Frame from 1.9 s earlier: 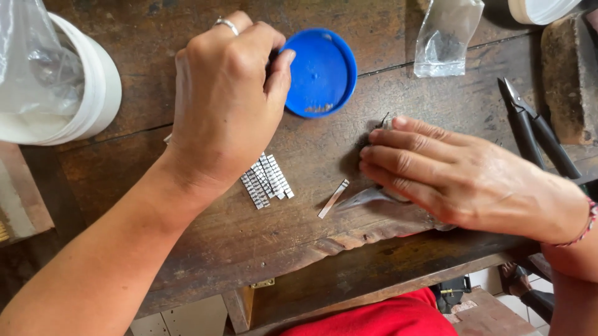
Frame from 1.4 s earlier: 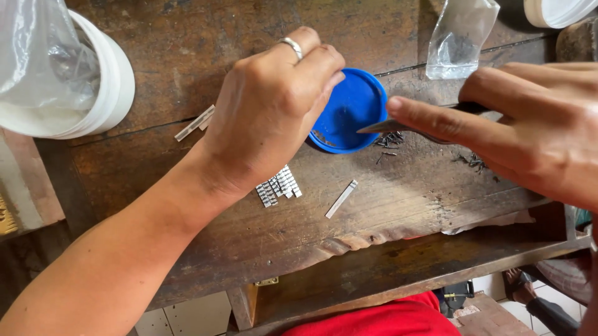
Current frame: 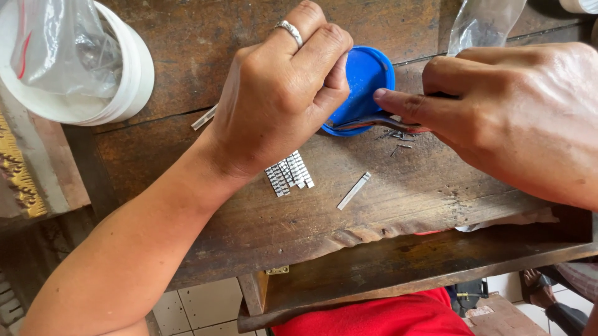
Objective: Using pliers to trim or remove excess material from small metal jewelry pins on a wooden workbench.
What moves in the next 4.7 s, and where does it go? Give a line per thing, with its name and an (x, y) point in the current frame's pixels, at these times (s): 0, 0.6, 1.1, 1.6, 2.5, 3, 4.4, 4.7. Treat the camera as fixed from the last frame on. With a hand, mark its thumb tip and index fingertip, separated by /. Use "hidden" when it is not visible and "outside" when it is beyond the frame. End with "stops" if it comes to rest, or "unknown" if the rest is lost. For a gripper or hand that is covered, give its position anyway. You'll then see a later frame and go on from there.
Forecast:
needle-nose pliers with black handles: (411, 123) (407, 122) (446, 152) (493, 170) (409, 131) (406, 134) (469, 159) (484, 170)
left hand: (328, 44)/(341, 52) (326, 44)/(339, 52) (322, 49)/(322, 59) (331, 46)/(314, 72) (333, 48)/(345, 54) (331, 51)/(343, 56) (332, 42)/(314, 57) (355, 151)/(334, 145)
right hand: (418, 109)/(381, 92) (415, 116)/(376, 91) (476, 135)/(414, 105) (475, 170)/(434, 150) (427, 119)/(386, 104) (420, 132)/(381, 106) (478, 150)/(437, 122) (504, 166)/(429, 155)

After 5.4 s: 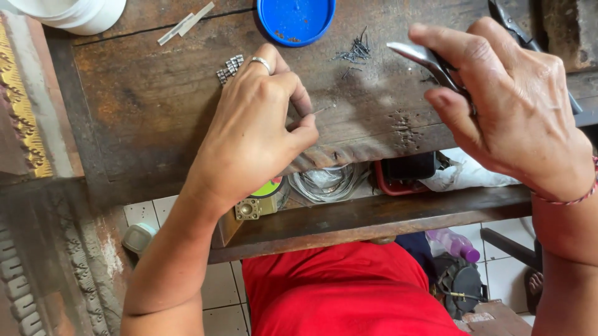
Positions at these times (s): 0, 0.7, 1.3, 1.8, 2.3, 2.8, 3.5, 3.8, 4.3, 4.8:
needle-nose pliers with black handles: (445, 75) (401, 99) (389, 100) (396, 92) (418, 88) (441, 85) (391, 94) (389, 95) (389, 98) (406, 79)
flat silver metal strip with dark bands at one end: (316, 112) (295, 58) (284, 49) (283, 56) (113, 184) (131, 117) hidden hidden hidden (268, 10)
left hand: (306, 116)/(305, 116) (294, 73)/(277, 60) (283, 63)/(269, 37) (279, 67)/(276, 67) (158, 162)/(142, 164) (179, 105)/(176, 103) (235, 12)/(238, 5) (244, 17)/(250, 17) (254, 23)/(260, 22) (251, 17)/(257, 24)
right hand: (432, 90)/(426, 28) (392, 86)/(354, 88) (386, 86)/(341, 92) (389, 86)/(348, 87) (520, 128)/(479, 83) (413, 93)/(390, 81) (392, 82)/(351, 96) (404, 85)/(348, 95) (378, 91)/(349, 95) (395, 71)/(362, 79)

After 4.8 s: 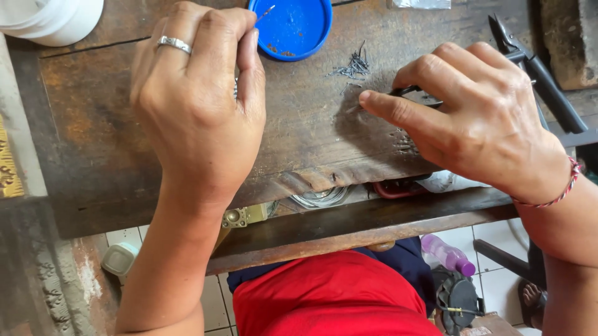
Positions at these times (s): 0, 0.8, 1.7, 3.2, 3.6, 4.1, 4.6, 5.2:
needle-nose pliers with black handles: (411, 94) (398, 132) (394, 136) (392, 115) (401, 102) (412, 112) stops
flat silver metal strip with dark bands at one end: (261, 17) (260, 18) (272, 23) hidden (267, 26) (269, 32) stops
left hand: (241, 24)/(248, 32) (240, 30)/(249, 37) (249, 37)/(256, 38) (249, 31)/(247, 36) (251, 33)/(252, 46) (256, 38)/(252, 49) (254, 41)/(253, 50) (254, 44)/(249, 51)
right hand: (399, 85)/(363, 93) (379, 123)/(353, 122) (374, 129)/(354, 127) (388, 105)/(348, 112) (387, 102)/(348, 103) (395, 111)/(355, 109) (412, 97)/(370, 108) (400, 95)/(363, 106)

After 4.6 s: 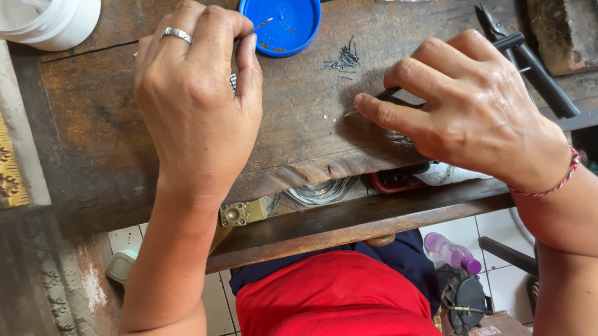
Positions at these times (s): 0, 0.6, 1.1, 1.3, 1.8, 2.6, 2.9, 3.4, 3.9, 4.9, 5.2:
needle-nose pliers with black handles: (402, 97) (398, 100) (399, 96) (397, 104) (394, 103) (393, 101) (391, 99) (391, 95) (388, 95) (392, 111) (393, 111)
flat silver metal strip with dark bands at one end: (258, 26) (259, 27) (260, 27) (260, 28) (261, 27) (265, 30) (266, 32) (268, 31) (275, 34) (260, 29) (260, 29)
left hand: (245, 37)/(244, 44) (245, 39)/(240, 45) (244, 41)/(241, 44) (242, 39)/(239, 46) (243, 37)/(238, 51) (244, 40)/(244, 49) (246, 41)/(245, 50) (244, 39)/(246, 53) (253, 39)/(255, 52) (244, 38)/(243, 38) (241, 36)/(242, 39)
right hand: (401, 87)/(361, 99) (389, 85)/(353, 97) (383, 82)/(352, 90) (393, 93)/(352, 95) (371, 93)/(349, 93) (368, 92)/(347, 93) (369, 91)/(344, 89) (403, 85)/(346, 92) (396, 86)/(346, 90) (374, 103)/(345, 102) (381, 107)/(347, 105)

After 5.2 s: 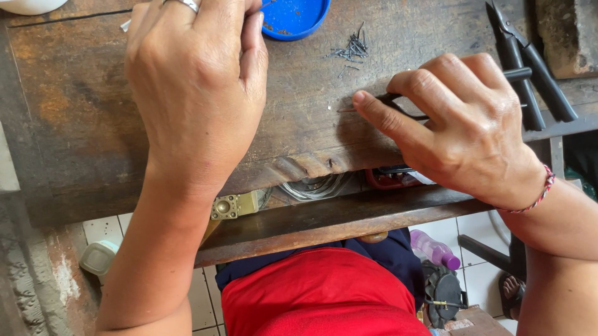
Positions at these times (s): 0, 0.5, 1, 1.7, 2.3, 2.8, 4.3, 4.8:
needle-nose pliers with black handles: (402, 105) (397, 103) (401, 114) (463, 118) (420, 135) (418, 133) (447, 131) (409, 109)
flat silver metal strip with dark bands at one end: (266, 6) (280, 7) (288, 14) (335, 123) (343, 130) (334, 119) (329, 113) (309, 95)
left hand: (245, 12)/(247, 14) (250, 10)/(256, 22) (267, 17)/(267, 30) (326, 119)/(330, 125) (320, 123)/(332, 131) (326, 113)/(329, 115) (317, 106)/(322, 111) (297, 96)/(302, 98)
right hand: (390, 100)/(354, 95) (390, 93)/(350, 92) (385, 109)/(356, 103) (446, 128)/(437, 107) (408, 144)/(366, 133) (420, 136)/(374, 125) (428, 138)/(406, 120) (416, 99)/(364, 103)

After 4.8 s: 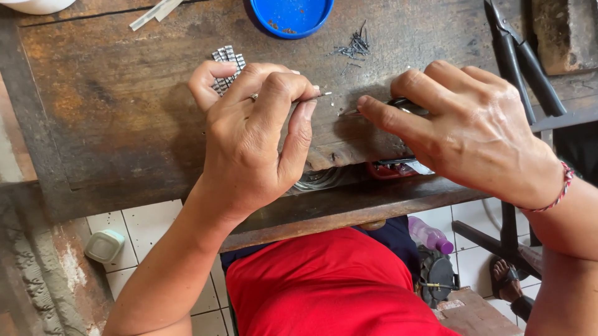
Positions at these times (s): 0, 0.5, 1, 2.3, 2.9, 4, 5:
needle-nose pliers with black handles: (407, 106) (393, 105) (395, 114) (445, 115) (409, 127) (441, 133) (423, 130)
flat silver metal strip with dark bands at one end: (315, 97) (316, 95) (320, 92) (346, 121) (341, 119) (352, 84) (374, 90)
left hand: (304, 98)/(309, 99) (301, 95)/(308, 101) (304, 91)/(313, 97) (334, 117)/(340, 122) (334, 113)/(337, 118) (358, 103)/(353, 92) (377, 99)/(369, 97)
right hand: (414, 97)/(365, 101) (388, 97)/(352, 98) (391, 106)/(360, 102) (437, 105)/(395, 92) (413, 120)/(362, 115) (422, 133)/(421, 93) (410, 135)/(404, 95)

